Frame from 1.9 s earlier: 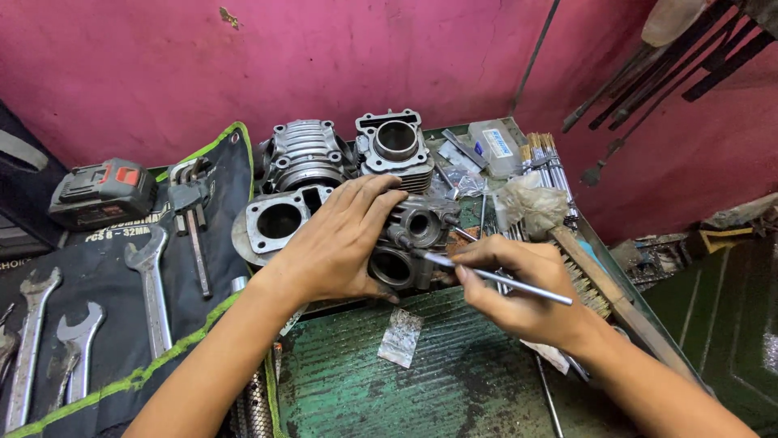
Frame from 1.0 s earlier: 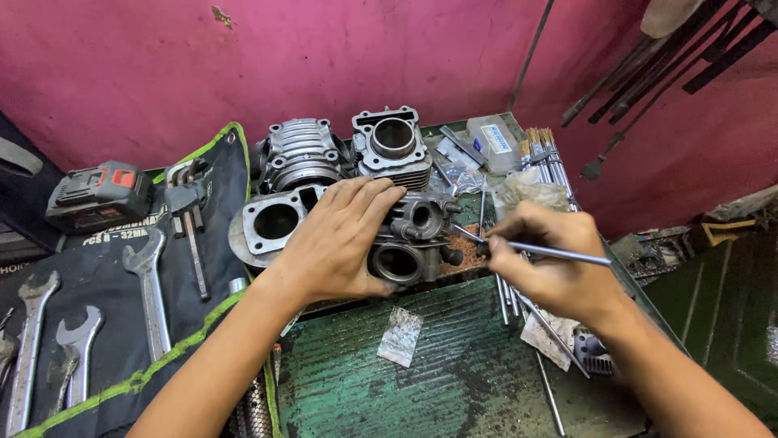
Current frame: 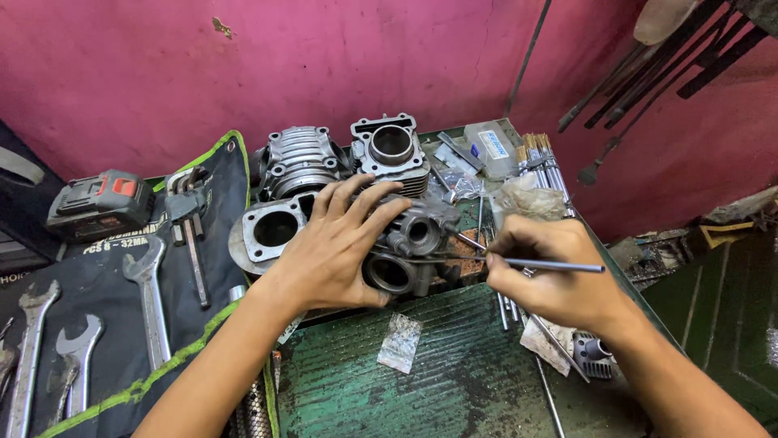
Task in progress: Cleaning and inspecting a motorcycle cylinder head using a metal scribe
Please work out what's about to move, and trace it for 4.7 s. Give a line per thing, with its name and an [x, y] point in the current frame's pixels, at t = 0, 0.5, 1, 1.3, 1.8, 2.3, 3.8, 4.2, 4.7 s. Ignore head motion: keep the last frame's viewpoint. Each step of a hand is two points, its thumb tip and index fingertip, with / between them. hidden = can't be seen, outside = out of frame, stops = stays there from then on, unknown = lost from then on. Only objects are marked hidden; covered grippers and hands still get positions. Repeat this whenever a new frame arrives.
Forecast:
dirty grey motorcycle cylinder head: [406, 247] [411, 251] [412, 249] [419, 256] [430, 238] [421, 234] [413, 237] [415, 235] [413, 241]
thin silver-handled brush (scribe tool): [511, 262] [514, 281] [499, 309] [549, 283] [539, 277] [529, 269] [499, 278] [490, 276] [484, 275]
left hand: [382, 301]/[406, 202] [378, 302]/[412, 206] [407, 323]/[406, 201] [384, 321]/[423, 222] [418, 282]/[425, 202] [410, 265]/[417, 173] [398, 276]/[403, 182] [401, 280]/[408, 181] [391, 295]/[428, 202]
right hand: [488, 256]/[498, 262] [489, 274]/[501, 279] [461, 305]/[466, 294] [512, 258]/[513, 254] [512, 255]/[514, 251] [501, 253]/[505, 252] [469, 271]/[462, 262] [467, 270]/[456, 262] [463, 276]/[453, 265]

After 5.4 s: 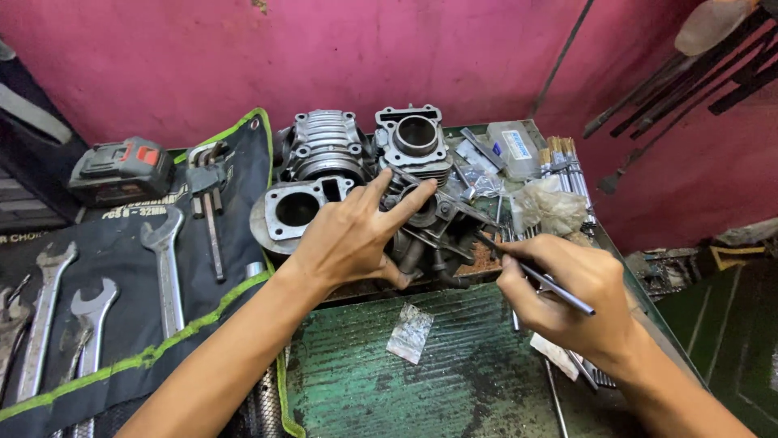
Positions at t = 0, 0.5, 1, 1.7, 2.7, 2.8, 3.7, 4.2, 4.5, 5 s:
thin silver-handled brush (scribe tool): [530, 271] [533, 269] [518, 262] [517, 272] [531, 278] [520, 282] [522, 281] [510, 281] [518, 285] [518, 288]
right hand: [500, 260]/[497, 256] [512, 261]/[510, 256] [491, 261]/[485, 242] [493, 263]/[488, 261] [489, 256]/[487, 271] [488, 260]/[495, 283] [490, 253]/[502, 287] [479, 258]/[481, 278] [488, 257]/[493, 283] [489, 264]/[478, 277]

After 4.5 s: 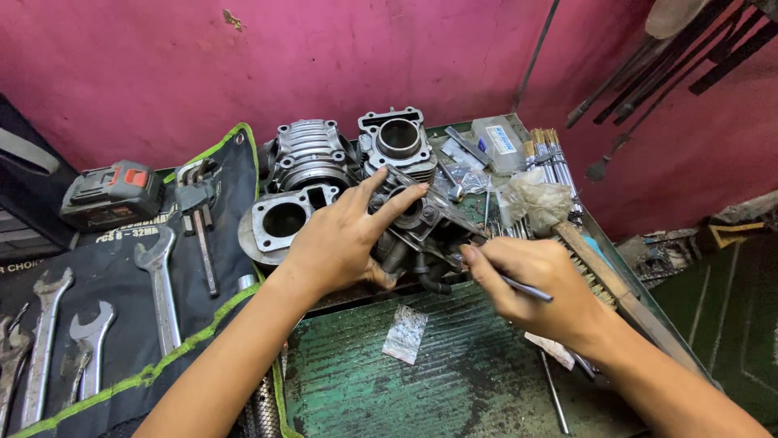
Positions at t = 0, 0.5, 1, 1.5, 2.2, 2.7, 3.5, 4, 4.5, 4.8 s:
dirty grey motorcycle cylinder head: [418, 234] [416, 234] [415, 237] [413, 225] [408, 218] [414, 223] [409, 222] stops
thin silver-handled brush (scribe tool): [502, 279] [499, 282] [518, 282] [501, 278] [491, 280] [519, 263] [484, 278] [448, 308] [442, 299] [441, 294]
left hand: [389, 296]/[419, 185] [390, 295]/[419, 185] [389, 306]/[418, 187] [410, 271]/[393, 167] [400, 274]/[382, 163] [399, 282]/[395, 169] [393, 280]/[397, 168] [413, 270]/[390, 164] stops
right hand: [471, 253]/[478, 279] [469, 260]/[461, 273] [496, 259]/[478, 265] [478, 263]/[462, 260] [465, 274]/[464, 270] [493, 258]/[489, 262] [459, 271]/[452, 269] [436, 310]/[432, 286] [434, 307]/[427, 279] [433, 305]/[425, 278]

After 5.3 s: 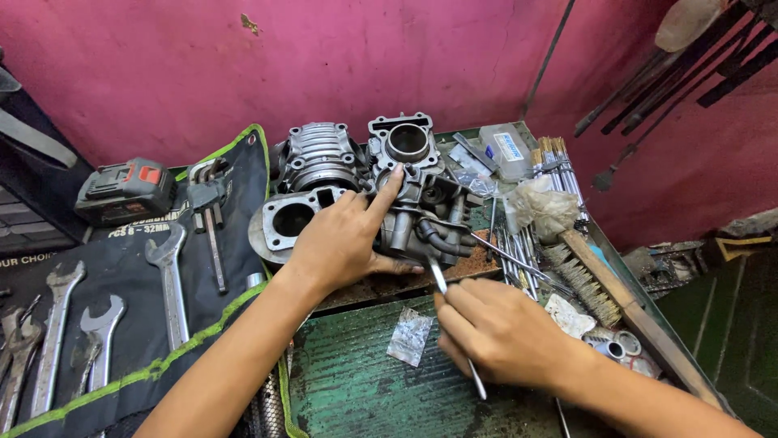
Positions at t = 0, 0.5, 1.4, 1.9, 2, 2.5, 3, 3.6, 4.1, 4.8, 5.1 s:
thin silver-handled brush (scribe tool): [456, 322] [461, 319] [468, 324] [456, 310] [459, 315] [442, 312] [431, 319] [453, 290] [460, 301] [471, 289] [469, 294]
left hand: [415, 275]/[399, 168] [415, 277]/[399, 170] [413, 276]/[395, 169] [406, 281]/[392, 167] [404, 284]/[392, 167] [398, 278]/[393, 167] stops
right hand: [437, 322]/[443, 310] [439, 311]/[447, 299] [446, 324]/[463, 314] [444, 321]/[435, 291] [443, 316]/[444, 298] [436, 320]/[423, 293] [428, 335]/[411, 305] [446, 299]/[428, 269] [448, 307]/[426, 277] [457, 293]/[435, 266] [455, 300]/[439, 270]

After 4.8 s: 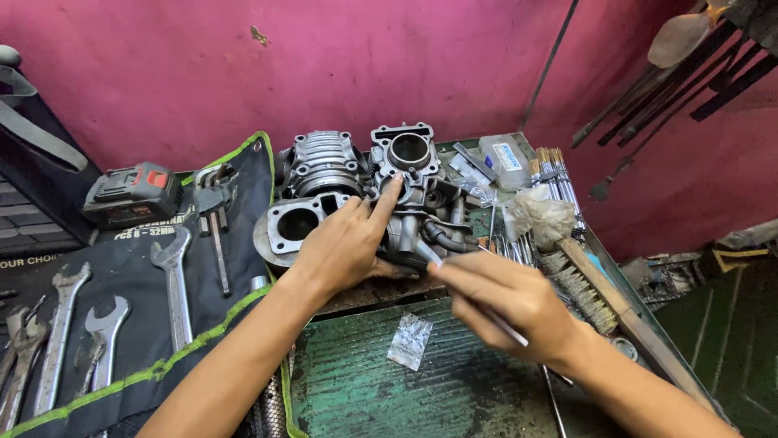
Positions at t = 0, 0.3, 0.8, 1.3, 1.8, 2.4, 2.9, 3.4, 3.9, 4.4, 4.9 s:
thin silver-handled brush (scribe tool): [469, 292] [467, 297] [470, 326] [463, 306] [451, 301] [451, 305] [453, 304] [490, 311] [535, 300] [554, 283] [541, 274]
left hand: [398, 280]/[396, 175] [400, 281]/[395, 177] [396, 282]/[395, 178] [396, 283]/[394, 177] [393, 283]/[395, 177] [396, 284]/[396, 178] [399, 282]/[397, 178] [396, 293]/[401, 180] [409, 293]/[420, 177] [399, 283]/[434, 223] [418, 280]/[405, 225]
right hand: [456, 296]/[435, 270] [454, 303]/[438, 273] [445, 329]/[441, 306] [443, 311]/[437, 281] [442, 300]/[436, 281] [439, 309]/[435, 287] [439, 308]/[435, 283] [473, 318]/[464, 287] [519, 285]/[505, 266] [541, 272]/[530, 259] [528, 269]/[519, 251]

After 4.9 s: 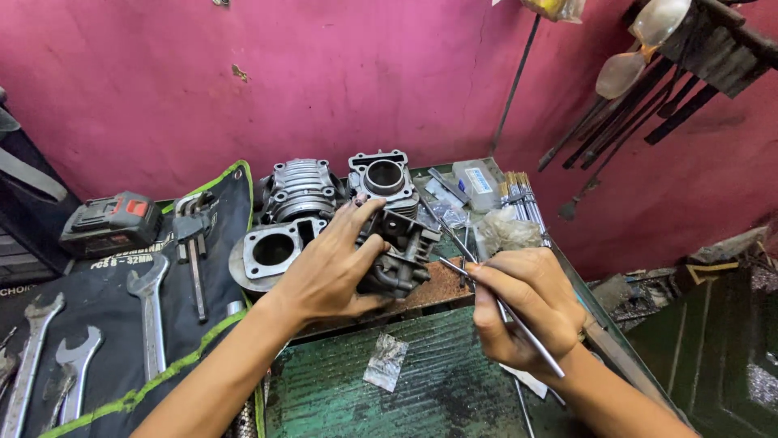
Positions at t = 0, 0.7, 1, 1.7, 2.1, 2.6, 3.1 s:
dirty grey motorcycle cylinder head: [391, 254] [390, 277] [390, 267] stops
thin silver-handled brush (scribe tool): [494, 290] [471, 300] [491, 304] [490, 292] [481, 316] [495, 290] [491, 281]
left hand: [391, 300]/[377, 247] [392, 346]/[394, 217] [403, 322]/[390, 206] [384, 334]/[400, 214] [398, 323]/[395, 212] [390, 324]/[397, 209] [387, 324]/[397, 211]
right hand: [483, 285]/[474, 269] [454, 299]/[443, 290] [470, 296]/[460, 293] [462, 281]/[451, 285] [459, 299]/[454, 305] [473, 277]/[462, 287] [469, 271]/[457, 280]

